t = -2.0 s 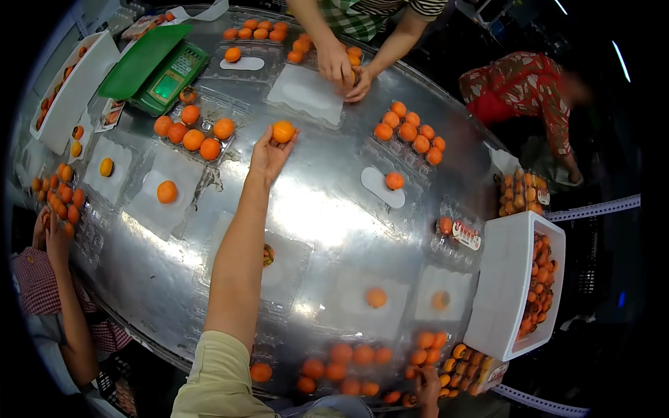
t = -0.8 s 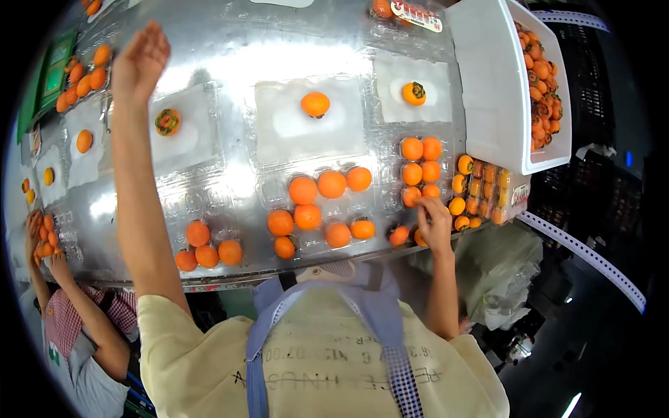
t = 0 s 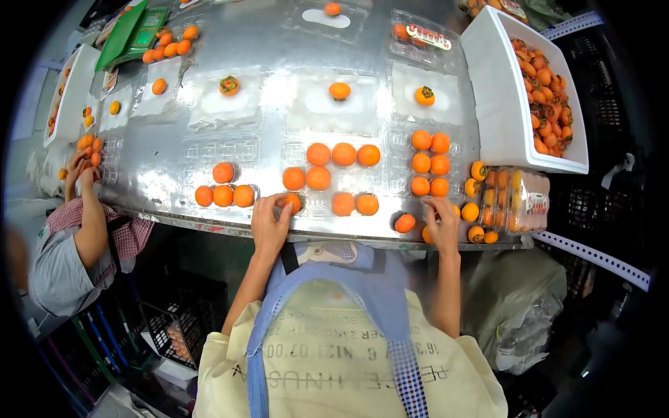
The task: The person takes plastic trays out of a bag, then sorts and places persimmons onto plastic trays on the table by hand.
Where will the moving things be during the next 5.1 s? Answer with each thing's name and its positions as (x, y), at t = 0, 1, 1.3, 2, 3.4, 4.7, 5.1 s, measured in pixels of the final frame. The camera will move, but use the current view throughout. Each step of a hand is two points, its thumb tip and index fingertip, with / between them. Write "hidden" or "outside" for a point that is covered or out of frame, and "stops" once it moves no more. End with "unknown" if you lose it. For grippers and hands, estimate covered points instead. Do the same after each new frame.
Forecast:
yellow-orange persimmon: (470, 212) (470, 212) (470, 212) (470, 212) (353, 200) (337, 201) (350, 204)
left hand: (290, 207)/(284, 197) (301, 211)/(289, 195) (305, 209)/(292, 195) (314, 194)/(313, 181) (325, 176)/(374, 174) (293, 173)/(357, 189) (316, 176)/(364, 182)
right hand: (431, 207)/(428, 201) (436, 208)/(433, 203) (457, 211)/(456, 207) (472, 220)/(484, 209) unknown

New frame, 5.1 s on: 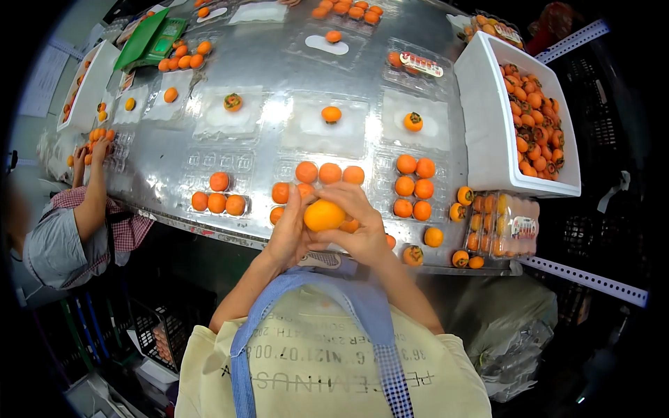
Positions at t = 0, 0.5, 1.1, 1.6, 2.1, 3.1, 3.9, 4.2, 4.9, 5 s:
yellow-orange persimmon: (324, 215) (330, 217) (326, 221) (327, 223) (336, 216) (338, 215) (341, 218) (396, 217) (456, 235) (457, 236)
left hand: (290, 184)/(335, 195) (319, 196)/(338, 208) (321, 200)/(337, 214) (318, 197)/(339, 225) (318, 198)/(346, 205) (325, 203)/(346, 209) (324, 200)/(349, 209) (334, 202)/(350, 209) (341, 223)/(348, 220) (342, 224)/(349, 221)
right hand: (318, 237)/(321, 194) (324, 234)/(326, 195) (329, 233)/(326, 197) (328, 237)/(326, 200) (338, 226)/(341, 197) (335, 225)/(340, 198) (335, 239)/(344, 198) (386, 230)/(405, 206) (452, 236)/(467, 233) (454, 239)/(468, 232)

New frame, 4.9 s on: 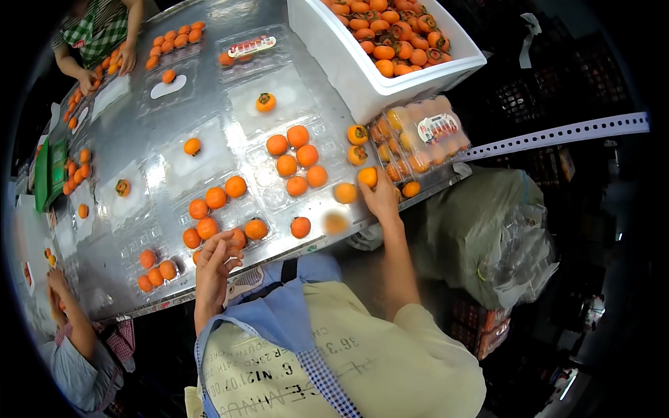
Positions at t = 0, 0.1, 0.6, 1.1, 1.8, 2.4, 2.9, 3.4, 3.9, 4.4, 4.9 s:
yellow-orange persimmon: (358, 135) (358, 135) (358, 135) (346, 142) (322, 157) (280, 193) (286, 194) (351, 135) stops
left hand: (222, 242)/(231, 234) (223, 242)/(232, 234) (227, 240)/(237, 234) (223, 238)/(232, 232) (224, 237)/(234, 232) (223, 239)/(232, 232) (222, 239)/(232, 232) (219, 240)/(228, 233) (181, 288)/(182, 281) (198, 297)/(199, 289) (166, 275)/(169, 269)
right hand: (363, 181)/(377, 169) (366, 183)/(377, 168) (354, 147)/(368, 139) (348, 140)/(358, 127) (334, 150)/(312, 147) (294, 174)/(271, 171) (290, 177)/(276, 181) (337, 139)/(354, 124) (345, 135)/(355, 124) (322, 154)/(320, 148) (268, 233)/(270, 226)

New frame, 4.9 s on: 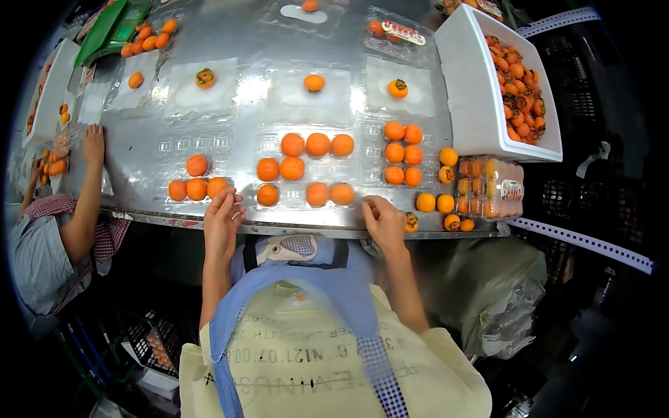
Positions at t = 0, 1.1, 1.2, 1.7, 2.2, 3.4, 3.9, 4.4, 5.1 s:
orange persimmon: (342, 194) (342, 194) (342, 194) (342, 194) (340, 200) (331, 193) (318, 185) (322, 190) (314, 189)
left hand: (228, 195)/(233, 190) (255, 209)/(254, 200) (254, 206)/(254, 200) (252, 211)/(247, 201) (261, 195)/(261, 183) (334, 213)/(330, 168) (312, 184)/(321, 174) (308, 181)/(323, 177) (295, 170)/(325, 181)
right hand: (366, 205)/(368, 200) (352, 209)/(357, 194) (353, 208)/(357, 194) (355, 208)/(361, 197) (337, 207)/(343, 187) (335, 191)/(328, 179) (331, 190)/(336, 170) (318, 207)/(324, 167) (315, 205)/(319, 166)

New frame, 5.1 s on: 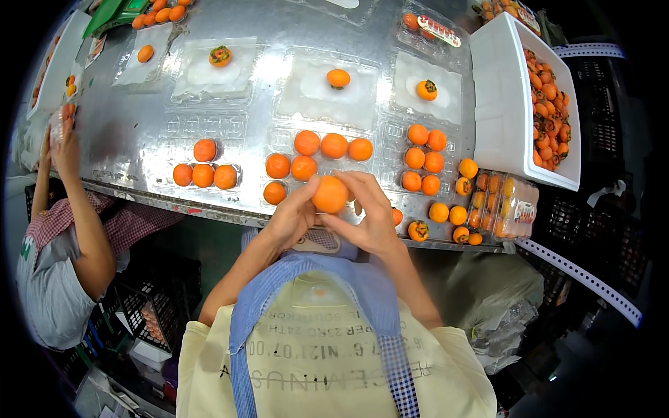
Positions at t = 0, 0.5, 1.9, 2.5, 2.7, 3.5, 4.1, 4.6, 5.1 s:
orange persimmon: (329, 194) (334, 195) (547, 155) hidden hidden hidden hidden hidden hidden
orange persimmon: (360, 149) (360, 149) (360, 149) (360, 149) (358, 150) (347, 180) (334, 179) (325, 190) (330, 193)
left hand: (311, 175)/(342, 188) (313, 181)/(341, 181) (321, 191)/(323, 181) (302, 189)/(303, 180) (299, 187)/(301, 177) (333, 181)/(339, 161) (333, 196)/(328, 156) (340, 202)/(330, 166) (325, 187)/(336, 174)
right hand: (329, 214)/(338, 174) (334, 213)/(343, 178) (539, 150)/(551, 153) (368, 165)/(376, 141) (359, 161)/(363, 136) (345, 194)/(364, 168) (338, 204)/(351, 163) (329, 215)/(329, 176) (334, 214)/(349, 173)

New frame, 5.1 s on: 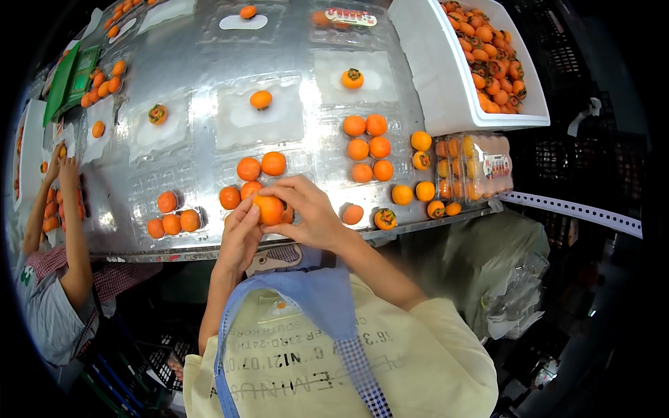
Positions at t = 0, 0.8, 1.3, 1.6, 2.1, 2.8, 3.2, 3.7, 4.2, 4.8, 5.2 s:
orange persimmon: (268, 210) (273, 197) (268, 201) (260, 195) (269, 204) (263, 205) (259, 218) (261, 215) (264, 207) (271, 201) (269, 204)
left hand: (256, 207)/(268, 192) (253, 203)/(259, 194) (262, 215)/(255, 183) (265, 215)/(245, 180) (271, 224)/(250, 190) (263, 218)/(248, 191) (248, 206)/(240, 192) (247, 212)/(261, 197) (269, 230)/(247, 190) (267, 224)/(255, 192) (258, 210)/(262, 196)
right hand: (270, 229)/(267, 189) (271, 219)/(274, 179) (269, 220)/(267, 183) (270, 215)/(268, 177) (284, 197)/(265, 190) (270, 228)/(267, 188) (267, 238)/(260, 200) (268, 230)/(259, 199) (274, 225)/(268, 196) (272, 218)/(272, 181) (270, 220)/(269, 184)

